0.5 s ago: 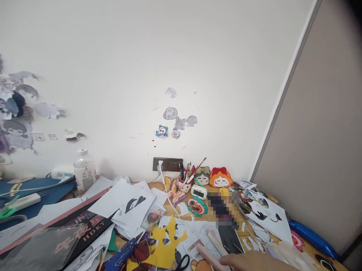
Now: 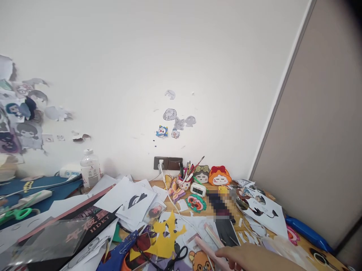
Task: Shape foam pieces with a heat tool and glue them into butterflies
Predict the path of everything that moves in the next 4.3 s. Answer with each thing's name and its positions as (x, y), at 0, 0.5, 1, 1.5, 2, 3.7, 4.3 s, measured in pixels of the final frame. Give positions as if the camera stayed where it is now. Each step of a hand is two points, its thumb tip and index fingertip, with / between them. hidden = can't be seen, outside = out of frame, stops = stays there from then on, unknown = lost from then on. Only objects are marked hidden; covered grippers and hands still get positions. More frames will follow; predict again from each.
pink mini hair straightener: (213, 250) (213, 250) (213, 250) (213, 250) (215, 258) (207, 257) outside

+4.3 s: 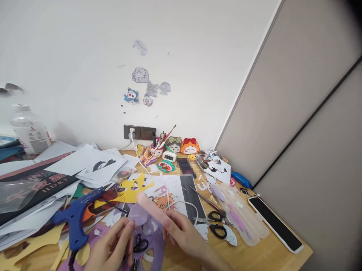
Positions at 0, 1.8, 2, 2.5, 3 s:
pink mini hair straightener: (156, 212) (153, 222) (153, 222) (152, 219) (167, 207)
small purple foam wing piece: (137, 215) (142, 228) (141, 228) (141, 225) (138, 219)
left hand: (134, 225)/(133, 240) (141, 236)/(134, 256) (139, 235)/(134, 254) (139, 233)/(135, 250) (134, 227)/(128, 245)
right hand: (165, 219)/(161, 228) (158, 234)/(167, 243) (157, 234)/(168, 242) (158, 230)/(170, 240) (178, 215)/(166, 225)

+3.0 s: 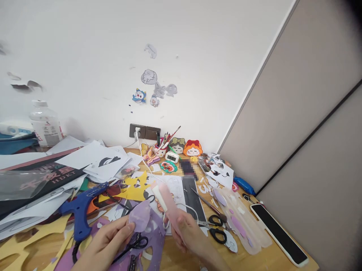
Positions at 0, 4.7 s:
pink mini hair straightener: (169, 206) (153, 241)
left hand: (136, 223)/(130, 240) (125, 216)/(116, 229)
right hand: (179, 215)/(167, 224) (149, 260)/outside

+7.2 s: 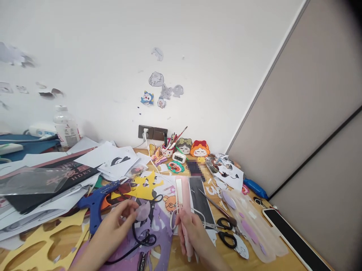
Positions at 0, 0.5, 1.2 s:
small purple foam wing piece: (143, 212) (142, 214) (130, 207)
left hand: (139, 210)/(139, 209) (140, 220)/(147, 207) (131, 209)/(128, 208)
right hand: (181, 208)/(175, 224) (176, 212)/(175, 224) (175, 211)/(174, 213)

